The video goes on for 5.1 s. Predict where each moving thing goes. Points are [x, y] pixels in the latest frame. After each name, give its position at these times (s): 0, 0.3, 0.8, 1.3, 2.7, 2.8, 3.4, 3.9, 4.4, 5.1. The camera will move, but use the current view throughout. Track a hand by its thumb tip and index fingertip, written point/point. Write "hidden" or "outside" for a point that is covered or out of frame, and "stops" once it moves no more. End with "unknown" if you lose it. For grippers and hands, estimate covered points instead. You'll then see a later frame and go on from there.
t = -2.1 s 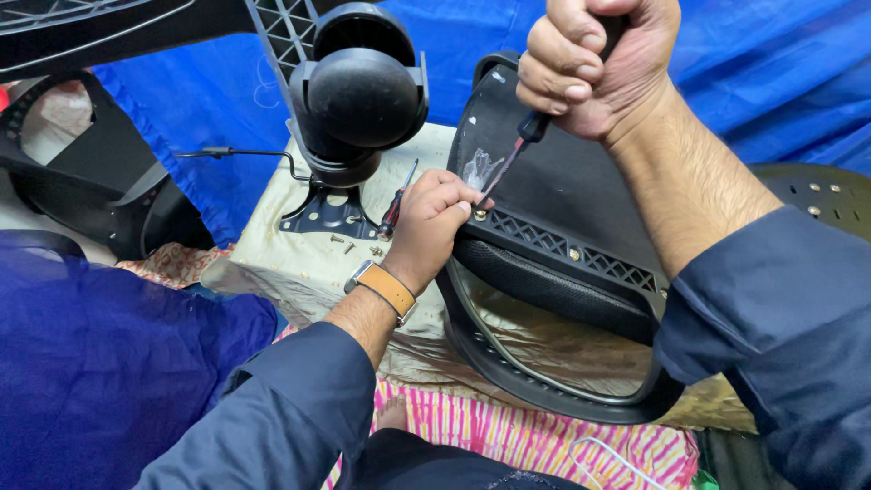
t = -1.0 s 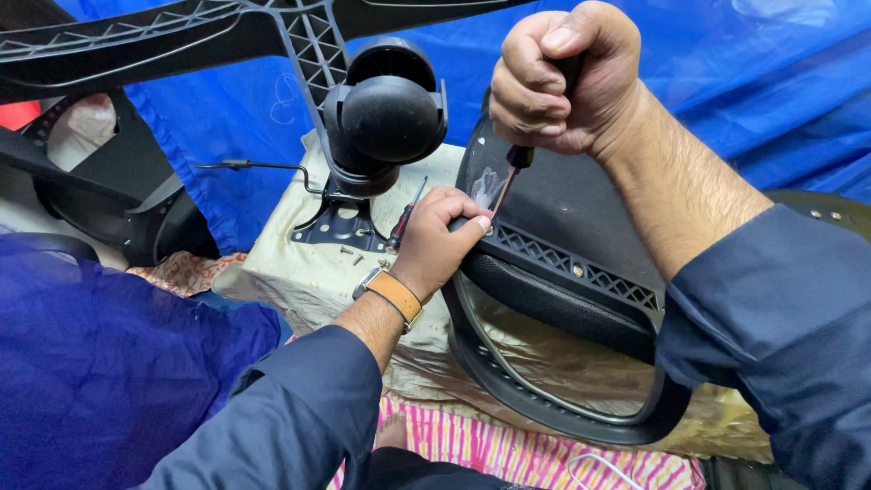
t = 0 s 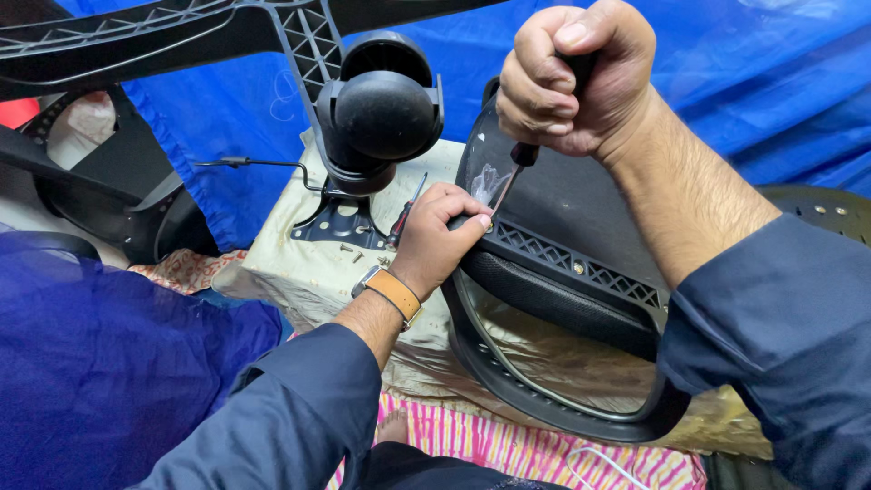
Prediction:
large black-handled screwdriver: [528, 147] [529, 147] [531, 139] [515, 154] [535, 132] [539, 138] [527, 135] [523, 126] [512, 134] [525, 133]
left hand: [483, 222]/[485, 216] [484, 221]/[483, 215] [484, 218]/[483, 213] [481, 219]/[481, 214] [482, 217]/[481, 214] [483, 217]/[480, 214] [475, 209]/[479, 207] [491, 214]/[487, 205] [502, 221]/[492, 215] [499, 219]/[493, 215]
right hand: [579, 34]/[585, 96] [576, 37]/[580, 97] [565, 5]/[567, 65] [551, 51]/[555, 97] [547, 9]/[562, 74] outside/[585, 69] [562, 2]/[544, 45] [530, 1]/[539, 22] [525, 11]/[506, 24] [542, 13]/[555, 43]

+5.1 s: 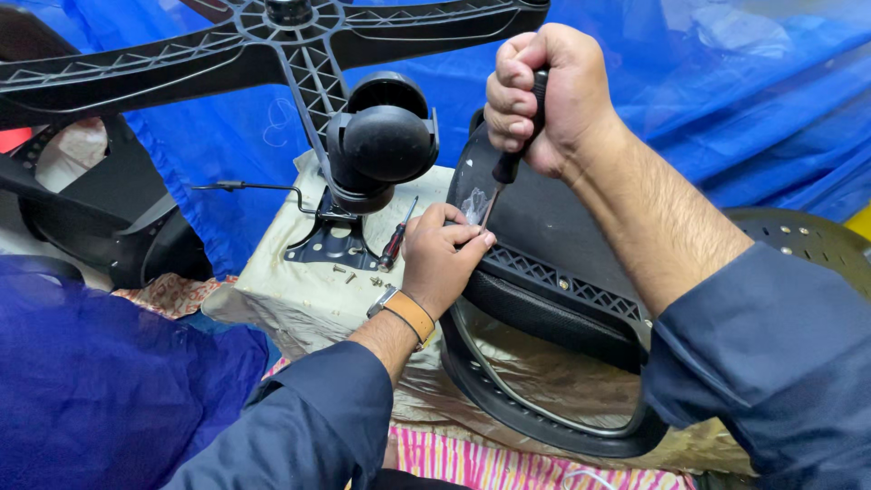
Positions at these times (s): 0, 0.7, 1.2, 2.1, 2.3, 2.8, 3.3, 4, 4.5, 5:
left hand: [488, 239]/[482, 235] [488, 241]/[483, 237] [486, 241]/[486, 237] [483, 241]/[488, 240] [483, 239]/[489, 241] [466, 246]/[482, 236] [463, 244]/[478, 230] [470, 240]/[477, 235] stops
right hand: [522, 56]/[535, 81] [500, 40]/[509, 56] [539, 43]/[524, 50] [520, 40]/[511, 59] [509, 40]/[498, 55] [515, 54]/[496, 57] [546, 38]/[536, 55] [526, 29]/[510, 74] [517, 46]/[527, 82] [515, 50]/[533, 100]

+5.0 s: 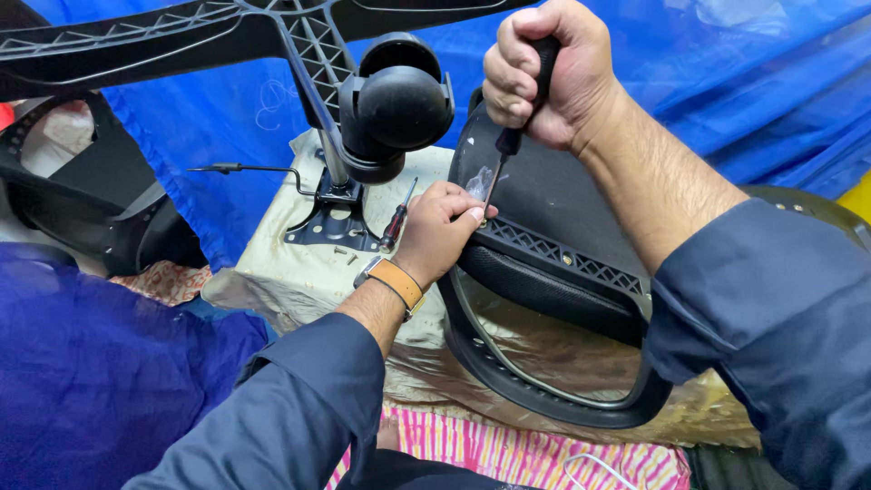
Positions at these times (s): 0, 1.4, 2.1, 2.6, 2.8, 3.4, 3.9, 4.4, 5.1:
large black-handled screwdriver: [513, 133] [530, 135] [519, 130] [528, 134] [514, 139] [513, 136] [535, 147] [529, 127] [538, 116]
right hand: [525, 15]/[543, 68] [571, 20]/[567, 57] [540, 24]/[562, 38] [564, 26]/[555, 27] [550, 15]/[534, 22] [532, 21]/[555, 68] [589, 42]/[575, 64] [548, 75]/[551, 26] [546, 40]/[561, 34]

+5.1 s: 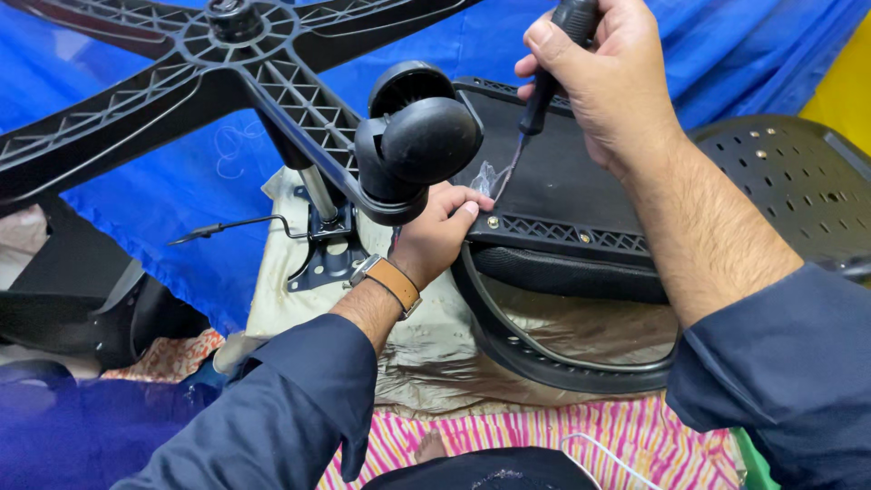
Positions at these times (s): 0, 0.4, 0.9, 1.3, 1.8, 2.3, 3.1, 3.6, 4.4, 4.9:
large black-handled screwdriver: [538, 109] [534, 121] [530, 134] [531, 134] [549, 138] [541, 127] [509, 116] [504, 115] [512, 123] [513, 116]
left hand: [474, 208]/[486, 207] [483, 205]/[491, 204] [499, 220]/[499, 216] [496, 218]/[499, 216] [480, 228]/[493, 212] [474, 213]/[487, 204] [494, 213]/[497, 210] [492, 214]/[497, 212] [495, 229]/[477, 203] [511, 240]/[492, 209]
right hand: [532, 31]/[543, 21] [530, 48]/[543, 13] [511, 70]/[520, 33] [533, 62]/[519, 28] [556, 60]/[559, 47] [547, 45]/[551, 34] [506, 3]/[490, 14] [497, 16]/[485, 47] outside/[519, 21] [513, 1]/[532, 37]

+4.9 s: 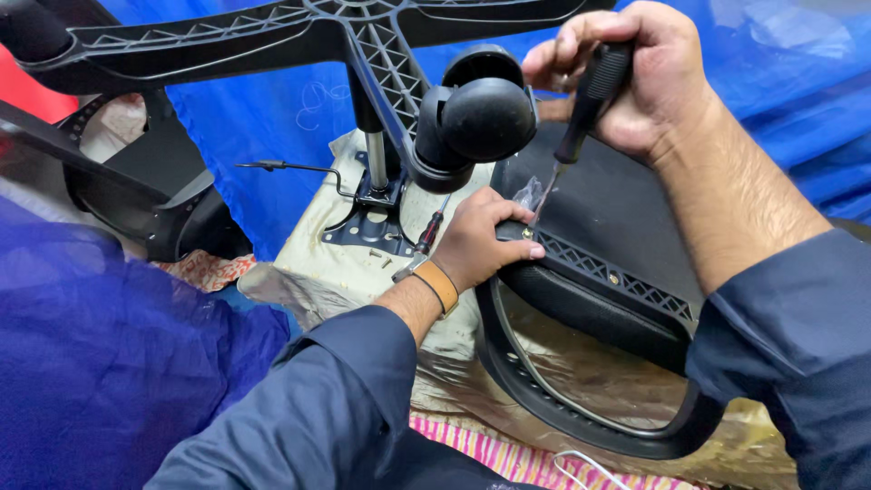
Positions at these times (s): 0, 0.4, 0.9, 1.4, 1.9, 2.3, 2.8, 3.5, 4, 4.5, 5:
large black-handled screwdriver: [576, 133] [586, 158] [575, 163] [585, 162] [578, 163] [578, 151] [572, 154] [579, 158] [581, 162] [577, 163] [582, 150]
left hand: [538, 255]/[529, 220] [541, 256]/[537, 227] [540, 258]/[535, 230] [533, 233]/[537, 232] [537, 234]/[533, 230] [536, 235]/[536, 231] [538, 237]/[534, 230] [534, 236]/[537, 232] [540, 240]/[531, 231] [538, 232]/[539, 231] [517, 239]/[532, 229]
right hand: [609, 22]/[617, 62] [631, 45]/[633, 89] [603, 52]/[583, 57] [612, 45]/[609, 75] [624, 45]/[609, 60] [613, 35]/[582, 51] [605, 44]/[615, 75] [606, 61]/[588, 54] [622, 49]/[610, 73] [571, 100]/[564, 86] [577, 101]/[594, 91]

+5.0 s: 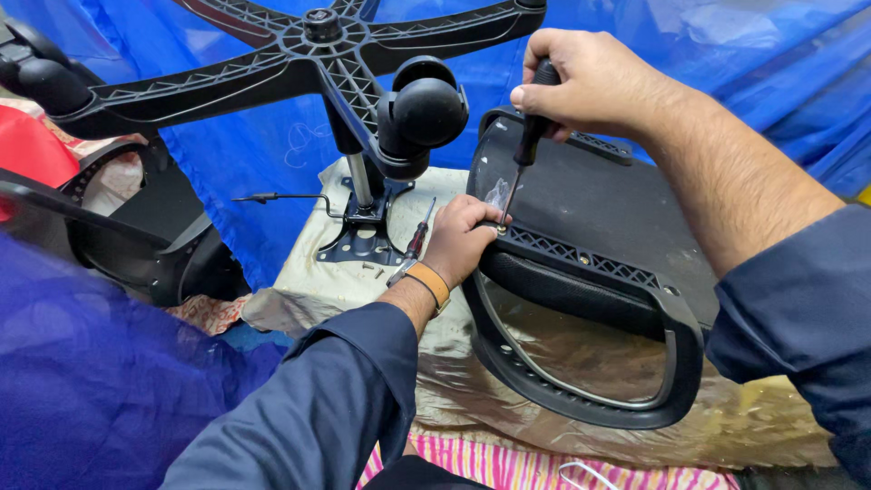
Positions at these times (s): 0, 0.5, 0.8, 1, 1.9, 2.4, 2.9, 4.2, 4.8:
large black-handled screwdriver: [529, 140] [527, 141] [536, 138] [542, 136] [546, 135] [538, 136] [532, 131] [500, 142] [506, 157]
left hand: [491, 231]/[503, 221] [486, 226]/[504, 220] [483, 212]/[496, 196] [484, 212]/[496, 202] [495, 218]/[497, 218] [507, 221]/[505, 217] [507, 221]/[505, 217] [513, 225]/[507, 223] [511, 229]/[505, 222]
right hand: [518, 100]/[531, 91] [517, 103]/[533, 87] [525, 92]/[542, 85] [535, 89]/[553, 85] [536, 87]/[554, 83] [526, 85]/[535, 86] [532, 46]/[521, 55] [458, 42]/[480, 84] [491, 26]/[489, 80]

